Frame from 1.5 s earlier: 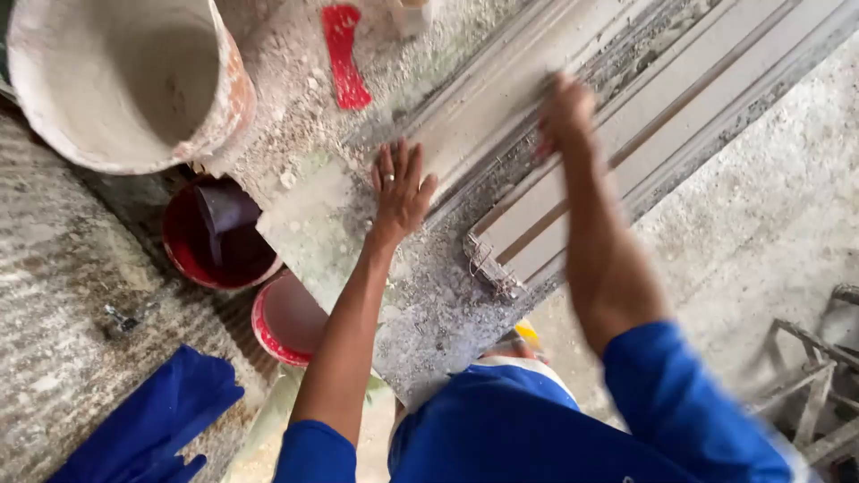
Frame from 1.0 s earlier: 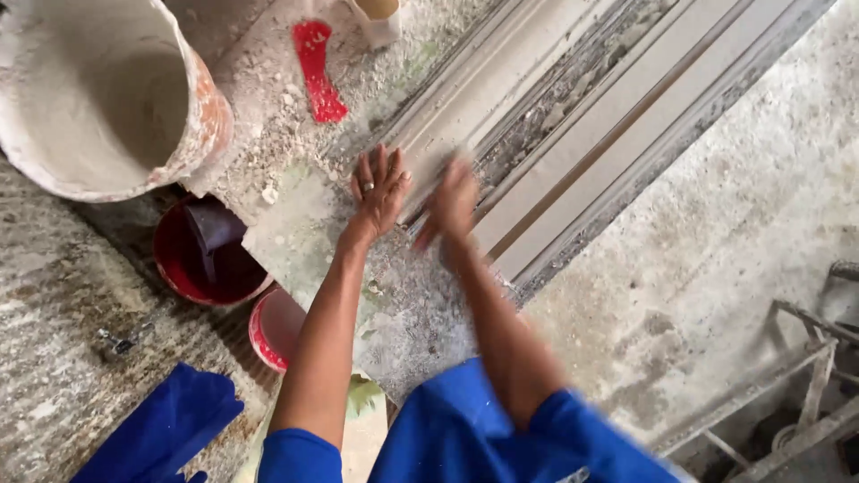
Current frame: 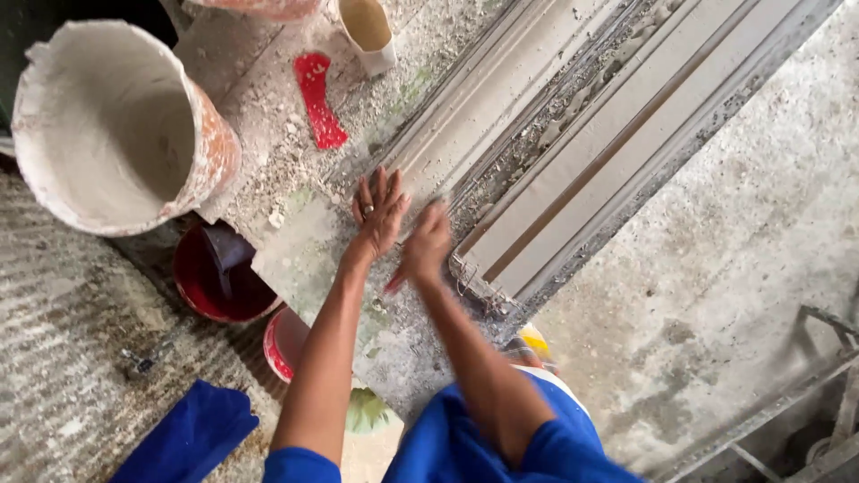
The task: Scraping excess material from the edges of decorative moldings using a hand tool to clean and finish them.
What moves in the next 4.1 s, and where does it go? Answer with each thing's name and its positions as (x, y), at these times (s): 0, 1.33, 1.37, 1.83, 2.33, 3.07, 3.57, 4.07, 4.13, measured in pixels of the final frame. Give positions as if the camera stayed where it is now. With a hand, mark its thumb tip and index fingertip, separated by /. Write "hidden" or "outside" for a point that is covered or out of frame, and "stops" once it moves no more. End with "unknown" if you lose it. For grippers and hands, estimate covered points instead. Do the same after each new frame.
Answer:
red-handled metal scraper: (416, 250) (439, 206) (438, 202) (445, 205) (490, 164) outside outside (635, 7) outside
left hand: (407, 189)/(397, 167) (397, 191)/(395, 166) (395, 193)/(394, 168) (395, 183)/(394, 159) (400, 191)/(397, 163) (461, 107)/(432, 87) (491, 49)/(453, 36) (490, 63)/(461, 37) (494, 62)/(465, 35)
right hand: (430, 203)/(417, 210) (478, 154)/(491, 158) (488, 147)/(495, 150) (485, 169)/(480, 173) (516, 114)/(488, 140) outside outside (623, 5)/outside outside

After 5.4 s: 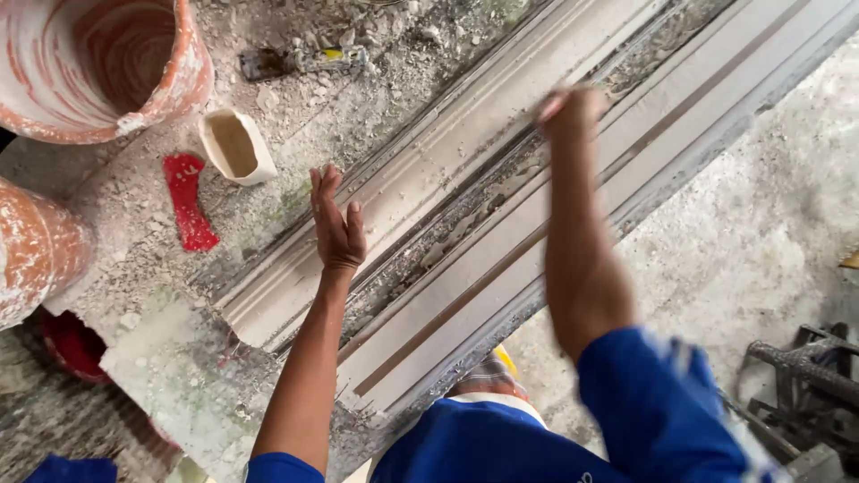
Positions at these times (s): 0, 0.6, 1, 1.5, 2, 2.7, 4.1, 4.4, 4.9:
red-handled metal scraper: (564, 105) (653, 21) (496, 165) outside (670, 17) (687, 7) outside (567, 116) (636, 42)
left hand: (355, 202)/(340, 174) (364, 194)/(342, 169) (497, 77)/(481, 49) (522, 75)/(494, 50) (519, 77)/(490, 49) (524, 76)/(490, 46) (560, 22)/outside (556, 28)/outside (568, 26)/outside
right hand: (592, 97)/(566, 92) (672, 12)/(654, 18) (512, 128)/(514, 129) outside outside/(638, 22) outside outside (612, 85)/(589, 91) (660, 17)/(683, 5)

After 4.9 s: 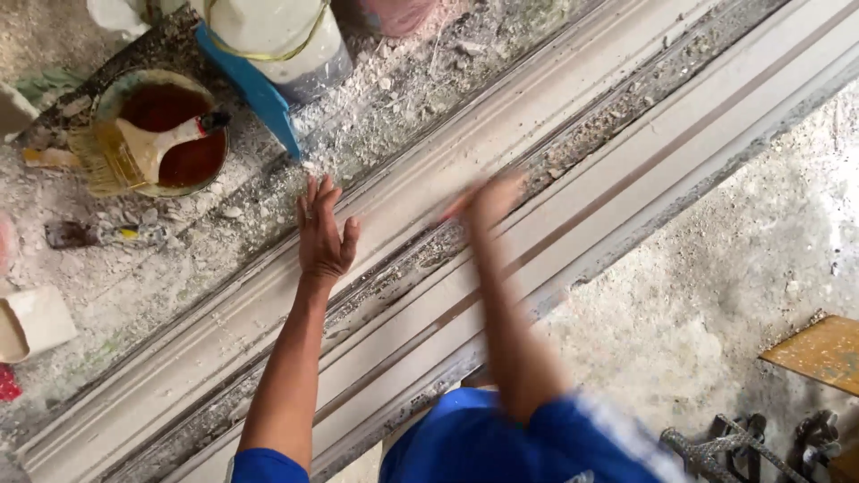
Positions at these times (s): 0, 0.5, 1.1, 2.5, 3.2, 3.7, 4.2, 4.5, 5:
red-handled metal scraper: (478, 196) (546, 143) (537, 156) (628, 84) (679, 41) outside outside outside outside
left hand: (356, 221)/(340, 190) (358, 222)/(340, 191) (358, 219)/(333, 189) (580, 66)/(550, 34) outside outside outside outside outside
right hand: (497, 177)/(520, 168) (559, 140)/(545, 141) (550, 129)/(548, 134) (665, 27)/(649, 54) outside/(714, 7) outside outside outside outside

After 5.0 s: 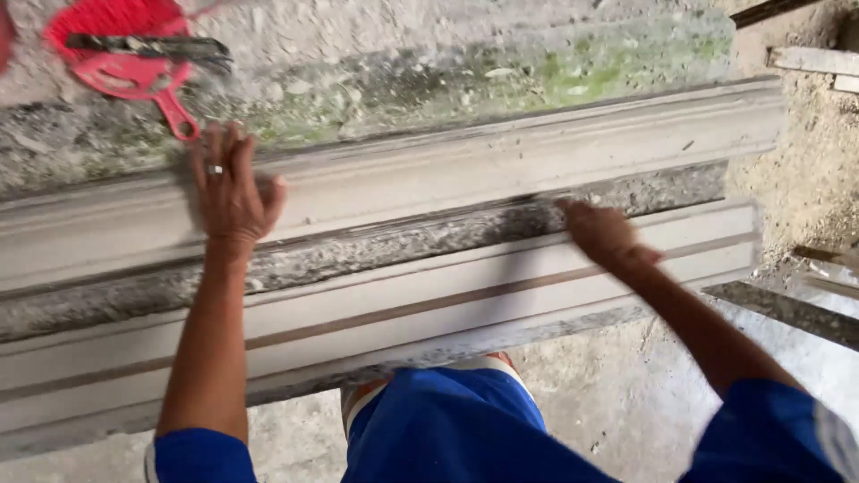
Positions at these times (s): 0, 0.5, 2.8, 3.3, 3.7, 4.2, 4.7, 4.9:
red-handled metal scraper: (596, 227) (597, 210) outside (230, 259) (508, 216) (722, 230) (673, 95) (664, 64)
left hand: (286, 183)/(254, 143) (274, 259)/(228, 242) unknown
right hand: (571, 224)/(572, 223) (569, 217)/(552, 200) outside (228, 268)/(236, 253) (501, 218)/(512, 209) (729, 202)/(714, 212) (694, 70)/(691, 60) (652, 52)/(645, 49)

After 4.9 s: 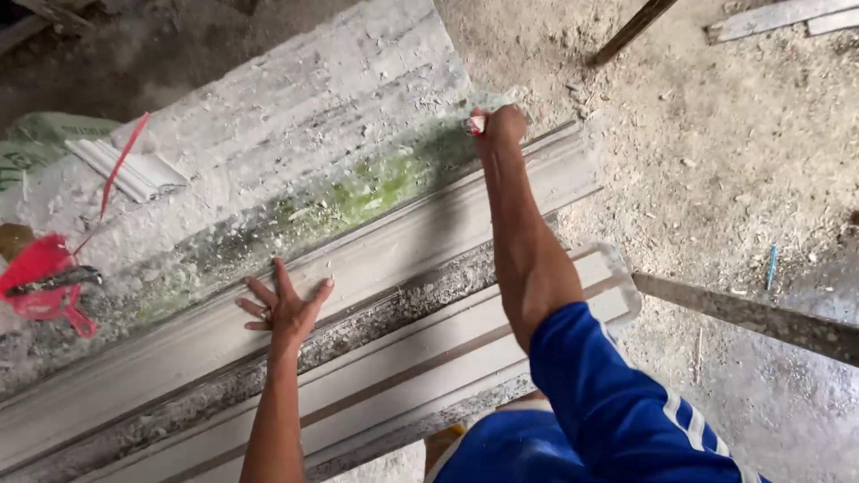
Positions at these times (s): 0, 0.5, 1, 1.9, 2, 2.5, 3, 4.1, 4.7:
red-handled metal scraper: (491, 121) (512, 119) (449, 158) (535, 82) (540, 129) (601, 240) (530, 183) (828, 87) (467, 185)
left hand: (327, 281)/(274, 264) (318, 280)/(271, 263) (313, 283)/(267, 264) (315, 279)/(268, 262) (315, 280)/(268, 263) (306, 277)/(266, 263) (333, 240)/(295, 240) (339, 234)/(306, 233) (358, 240)/(325, 219)
right hand: (472, 116)/(471, 113) (490, 111)/(513, 99) (445, 162)/(450, 160) (508, 107)/(532, 123) (521, 121)/(538, 130) (583, 229)/(588, 215) (506, 190)/(502, 185) (791, 98)/(766, 81) (477, 152)/(481, 160)

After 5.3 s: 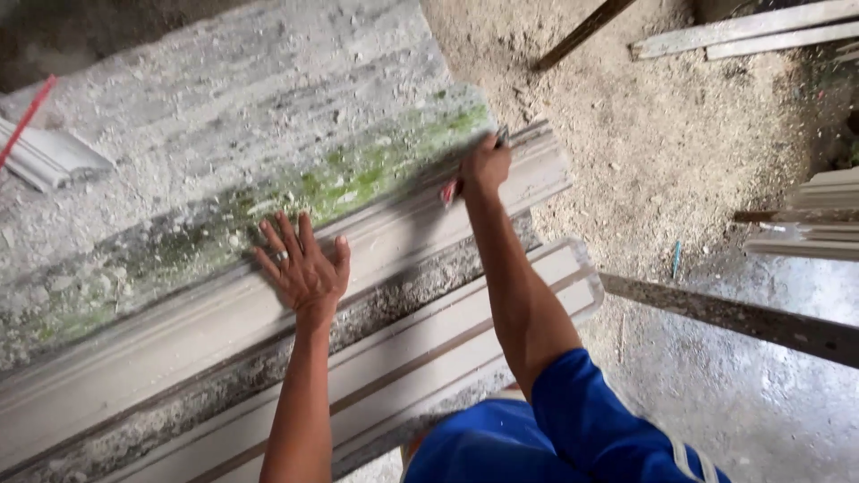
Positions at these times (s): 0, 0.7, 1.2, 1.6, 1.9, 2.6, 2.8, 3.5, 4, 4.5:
red-handled metal scraper: (475, 165) (477, 162) (572, 177) (520, 177) (608, 128) (479, 175) (479, 170) (547, 136) (549, 138) (568, 127)
left hand: (344, 234)/(303, 210) (345, 239)/(305, 216) (341, 238)/(302, 220) (333, 242)/(296, 225) (329, 240)/(293, 223) (284, 263)/(237, 272) (284, 261)/(237, 270) stops
right hand: (490, 131)/(488, 141) (511, 126)/(500, 134) (542, 156)/(537, 156) (506, 189)/(484, 178) (576, 136)/(554, 122) (450, 200)/(440, 193) (456, 199)/(447, 189) (532, 142)/(546, 137) (524, 147)/(537, 140) (523, 140)/(533, 131)

